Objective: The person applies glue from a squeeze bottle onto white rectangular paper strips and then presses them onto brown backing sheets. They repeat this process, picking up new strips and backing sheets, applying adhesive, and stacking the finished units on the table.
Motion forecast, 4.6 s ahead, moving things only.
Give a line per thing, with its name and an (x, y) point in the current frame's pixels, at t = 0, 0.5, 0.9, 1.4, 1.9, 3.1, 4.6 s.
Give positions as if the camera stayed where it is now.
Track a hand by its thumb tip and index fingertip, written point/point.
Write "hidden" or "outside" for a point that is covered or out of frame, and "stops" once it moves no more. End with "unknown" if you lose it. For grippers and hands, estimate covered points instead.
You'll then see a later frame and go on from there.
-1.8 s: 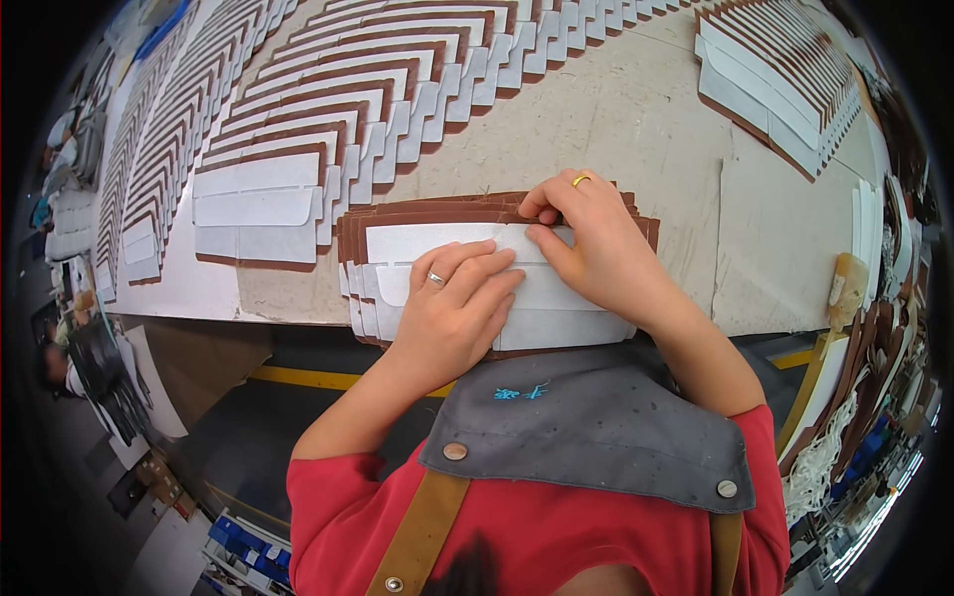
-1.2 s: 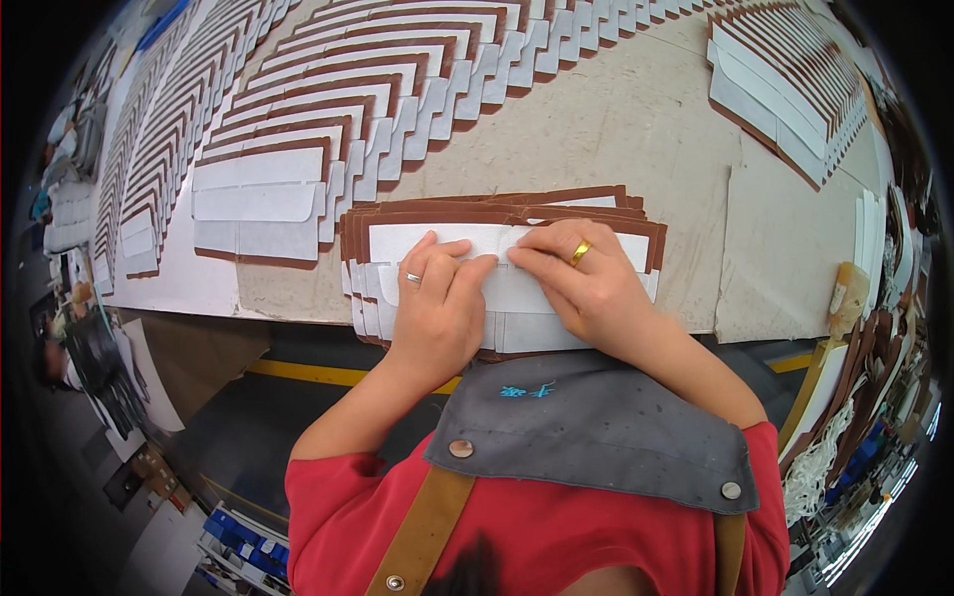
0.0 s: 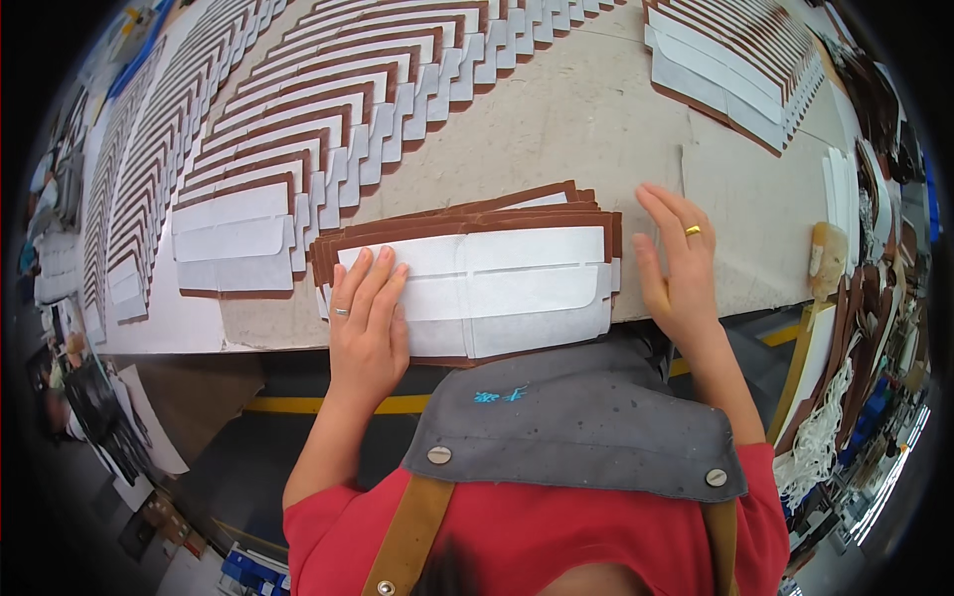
brown-edged panel with white strip attached: (474, 291) (473, 295) (474, 292) (600, 135) (691, 89) (707, 86) (722, 87)
left hand: (392, 307)/(405, 269) (395, 313)/(402, 273) (348, 283)/(304, 241) (471, 81)/(447, 25) (617, 36)/(606, 4) (678, 87)/(669, 43) (795, 205)/(792, 205)
right hand: (640, 241)/(642, 195) (521, 238)/(519, 226) (536, 241)/(536, 233) (721, 166)/(722, 161) (760, 100)/(770, 99) (807, 124)/(809, 118) (812, 228)/(800, 217)

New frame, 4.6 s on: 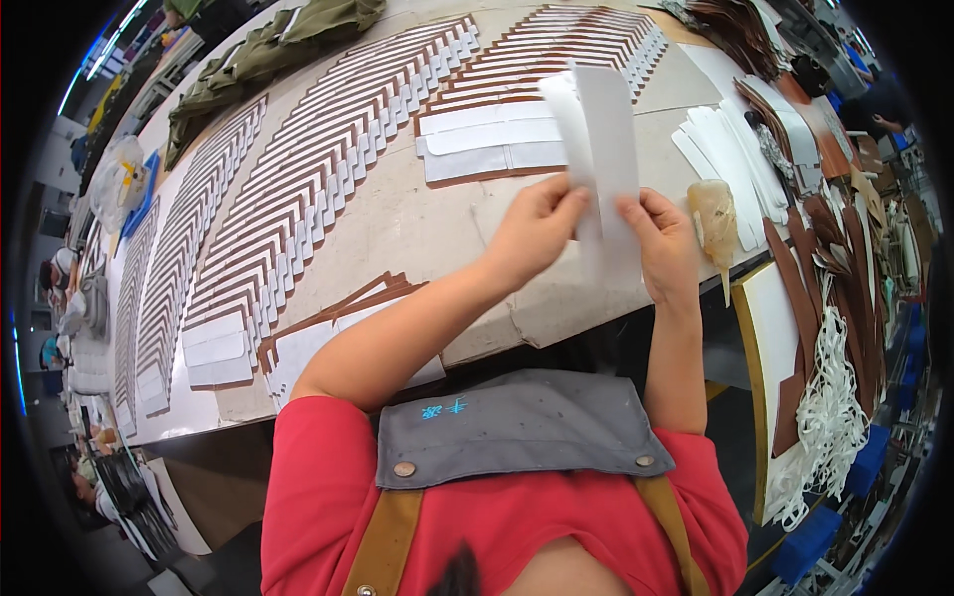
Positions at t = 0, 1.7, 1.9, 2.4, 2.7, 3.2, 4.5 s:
white slotted paper strip: (599, 171) (511, 200) (494, 176) (432, 193) (467, 216) (388, 192) (302, 206)
white slotted paper strip: hidden (538, 206) (537, 221) (543, 226) (536, 256) stops
white slotted paper strip: hidden hidden hidden hidden (476, 219) (566, 173) (774, 154)
left hand: (584, 189)/(600, 191) (495, 210)/(505, 209) (500, 218)/(505, 212) (413, 203)/(385, 162) (452, 215)/(448, 186) (380, 204)/(394, 193) (287, 204)/(278, 181)
right hand: (623, 198)/(614, 196) (551, 207)/(554, 192) (553, 203)/(554, 201) (554, 184)/(562, 174) (515, 216)/(507, 215) (592, 187)/(579, 179) (786, 152)/(786, 141)

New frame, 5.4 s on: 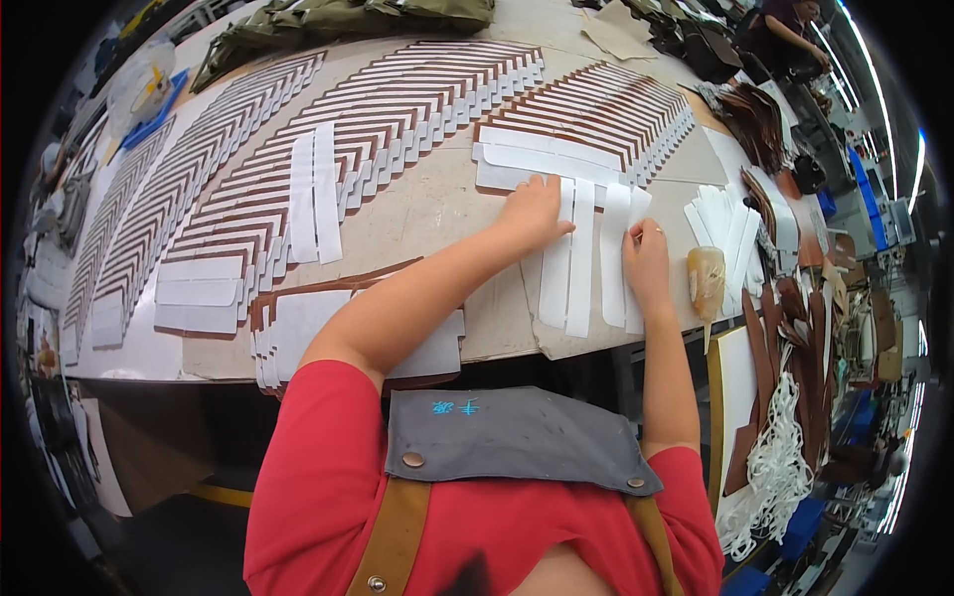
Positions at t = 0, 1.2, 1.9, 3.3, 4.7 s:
white slotted paper strip: (569, 255) (373, 177) stops
white slotted paper strip: (622, 256) (425, 155) (414, 172) stops
amber glue squeeze bottle: (705, 280) (705, 280) (719, 293) (308, 85) (337, 114)
left hand: (564, 227)/(550, 185) (355, 162)/(344, 136) (306, 197)/(311, 184) unknown
right hand: (627, 234)/(634, 231) (447, 121)/(454, 109) (730, 259)/(735, 281) (354, 53)/(359, 55) (400, 83)/(388, 101)

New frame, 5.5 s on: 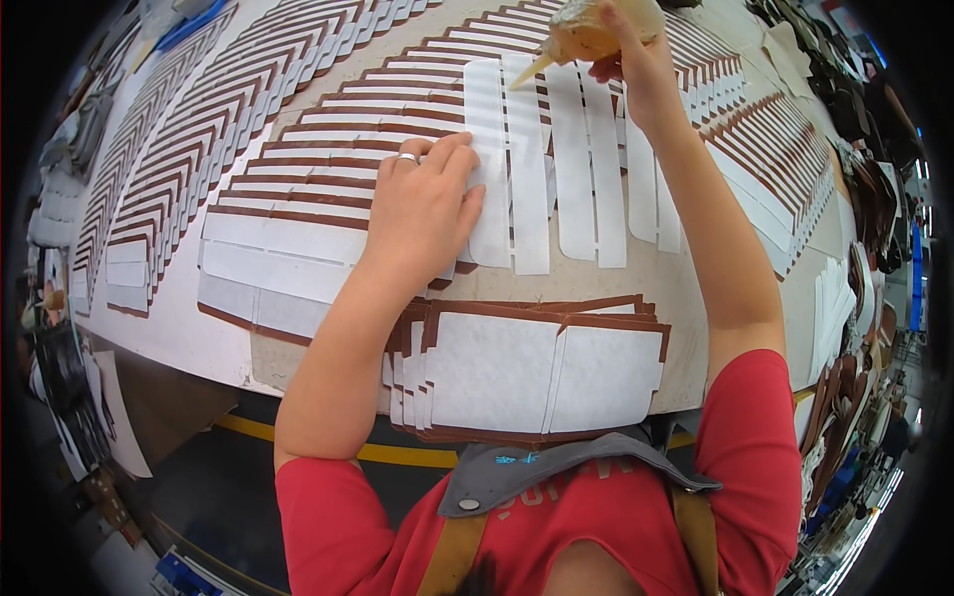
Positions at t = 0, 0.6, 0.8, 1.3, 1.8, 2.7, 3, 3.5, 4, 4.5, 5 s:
amber glue squeeze bottle: (599, 28) (615, 169) (621, 208) (638, 18) (616, 8) (626, 163) (708, 97) (704, 46) (657, 24) (650, 22) (662, 96)
left hand: (472, 187)/(468, 165) (470, 185)/(467, 164) (469, 184)/(466, 163) (467, 185)/(468, 167) (467, 184)/(468, 170) (458, 183)/(462, 167) (458, 182)/(469, 171) (534, 201)/(538, 184) (552, 225)/(558, 216) (550, 239)/(551, 232) (551, 230)/(552, 229)
right hand: (606, 4)/(602, 4) (602, 198)/(620, 119) (592, 285)/(627, 154) (634, 19)/(646, 5) (610, 1)/(633, 4) (636, 156)/(633, 140) (755, 93)/(698, 87) (740, 39)/(699, 38) (670, 8)/(662, 19) (656, 8)/(665, 20) (673, 81)/(669, 80)

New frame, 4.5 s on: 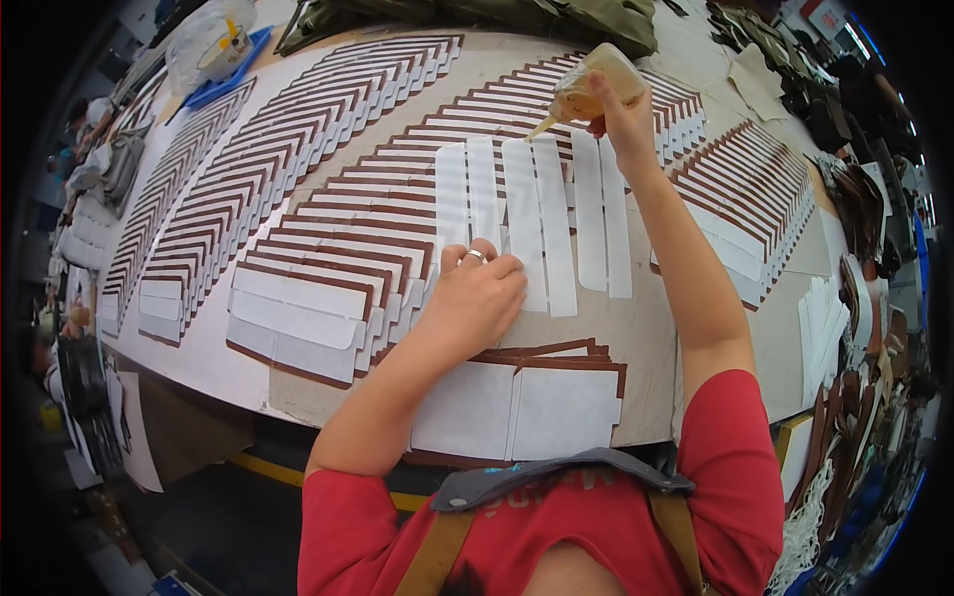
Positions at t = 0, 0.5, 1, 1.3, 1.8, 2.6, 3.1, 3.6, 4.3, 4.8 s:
amber glue squeeze bottle: (593, 86) (604, 157) (604, 225) (675, 117) (631, 97) (614, 138) (631, 245) (673, 190) (621, 97) (639, 152)
right hand: (592, 74)/(611, 80) (605, 143)/(614, 139) (613, 213)/(609, 198) (724, 111)/(673, 107) (640, 80)/(630, 88) (613, 126)/(622, 122) (619, 268)/(639, 204) (674, 203)/(686, 158) (613, 86)/(629, 70) (639, 143)/(643, 137)

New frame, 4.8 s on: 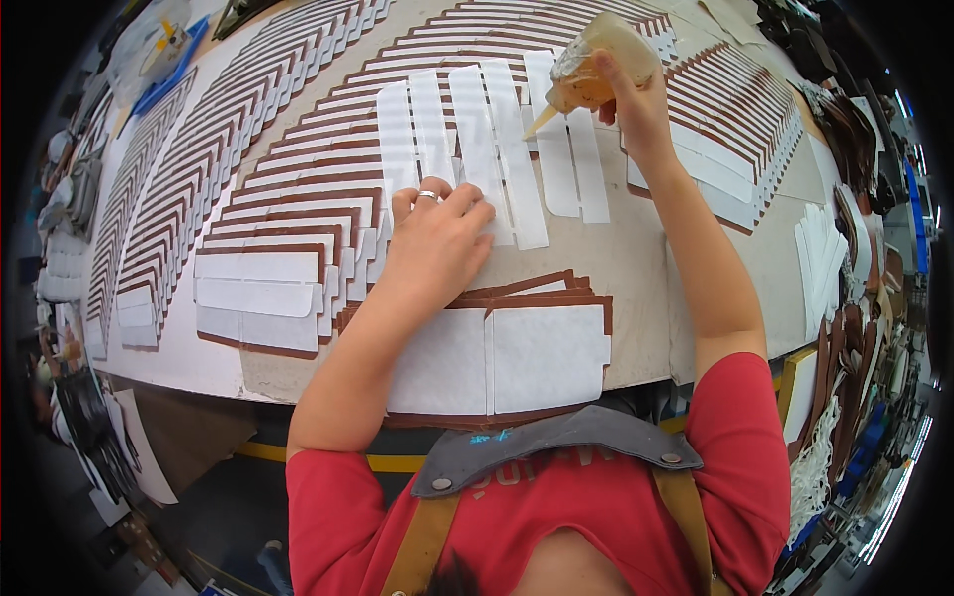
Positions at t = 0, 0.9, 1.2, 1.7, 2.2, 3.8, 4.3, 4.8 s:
amber glue squeeze bottle: (601, 66) (661, 30) (625, 13) (624, 31) (641, 95) (628, 17) (646, 95) (678, 176)
left hand: (479, 237)/(484, 220) (501, 235)/(500, 211) (542, 237)/(547, 208) stops
right hand: (598, 53)/(604, 52) (668, 24)/(653, 25) (627, 5)/(623, 13) (623, 19)/(630, 24) (648, 85)/(648, 79) (627, 3)/(639, 2) (655, 85)/(648, 79) (654, 221)/(689, 131)

